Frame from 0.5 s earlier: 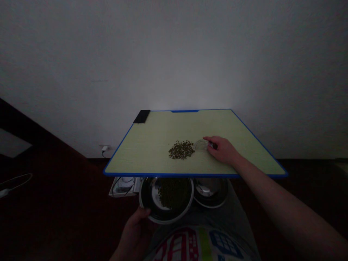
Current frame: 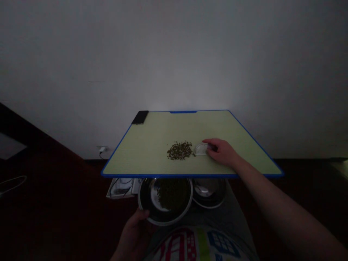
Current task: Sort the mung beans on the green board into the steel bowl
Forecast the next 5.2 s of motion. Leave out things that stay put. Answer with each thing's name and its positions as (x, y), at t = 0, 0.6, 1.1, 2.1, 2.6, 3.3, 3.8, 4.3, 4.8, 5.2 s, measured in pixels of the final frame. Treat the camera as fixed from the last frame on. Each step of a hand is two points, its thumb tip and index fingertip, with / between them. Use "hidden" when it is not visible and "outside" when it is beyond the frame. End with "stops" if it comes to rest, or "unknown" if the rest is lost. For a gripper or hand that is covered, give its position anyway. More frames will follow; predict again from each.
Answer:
steel bowl of mung beans: (165, 199) (168, 200) (170, 200) (173, 199) (175, 199) (173, 199) stops
clear plastic protractor: (203, 149) (208, 155) (211, 158) (199, 161) (189, 165) (210, 154) (203, 162) (205, 154) (207, 154) (201, 156)
left hand: (153, 211)/(154, 205) (155, 212)/(156, 203) (156, 213)/(157, 201) (160, 214)/(163, 193) (160, 215)/(162, 192) stops
right hand: (208, 150)/(202, 142) (214, 156)/(207, 148) (218, 160)/(211, 151) (206, 164)/(203, 155) (196, 168)/(193, 161) (216, 156)/(214, 149) (211, 164)/(205, 158) (213, 156)/(209, 150) (214, 155)/(211, 149) (208, 159)/(204, 151)

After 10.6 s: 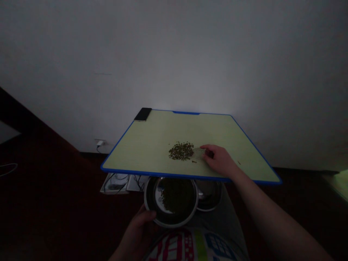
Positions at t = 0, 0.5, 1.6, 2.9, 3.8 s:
clear plastic protractor: (200, 154) (196, 157) (195, 157) (188, 167) (197, 160)
right hand: (205, 155)/(199, 149) (204, 158)/(198, 151) (203, 159)/(197, 151) (195, 169)/(191, 160) (205, 162)/(201, 155)

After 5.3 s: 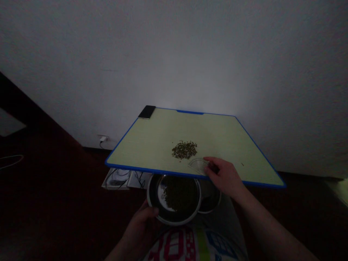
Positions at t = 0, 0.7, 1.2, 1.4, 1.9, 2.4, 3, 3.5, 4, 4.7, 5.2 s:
clear plastic protractor: (198, 165) (190, 154) (193, 156) (196, 157) (204, 159) (213, 157) (205, 156) (202, 156) (202, 157) (201, 157) (198, 158)
right hand: (207, 167)/(202, 159) (198, 158)/(193, 151) (200, 158)/(195, 151) (203, 159)/(199, 151) (212, 161)/(207, 154) (220, 160)/(217, 153) (212, 158)/(208, 152) (207, 159)/(203, 153) stops

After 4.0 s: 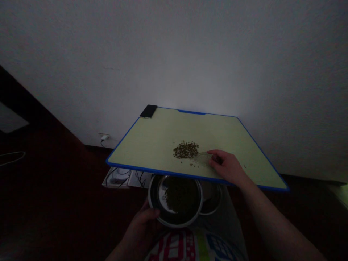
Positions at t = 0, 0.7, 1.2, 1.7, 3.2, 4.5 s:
clear plastic protractor: (203, 158) (202, 158) (199, 159) (201, 157) (196, 156) (188, 163)
right hand: (210, 161)/(206, 154) (209, 161)/(204, 154) (208, 162)/(203, 154) (208, 160)/(205, 153) (201, 160)/(196, 152) (195, 163)/(190, 156)

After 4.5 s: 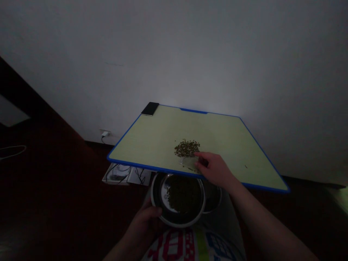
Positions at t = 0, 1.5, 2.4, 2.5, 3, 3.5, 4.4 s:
clear plastic protractor: (190, 162) (207, 157) (194, 154) (193, 155) (205, 157) (202, 162) (202, 163)
right hand: (197, 163)/(192, 155) (213, 161)/(211, 154) (200, 157)/(195, 149) (199, 158)/(194, 150) (213, 161)/(209, 154) (210, 164)/(206, 157) (208, 165)/(204, 158)

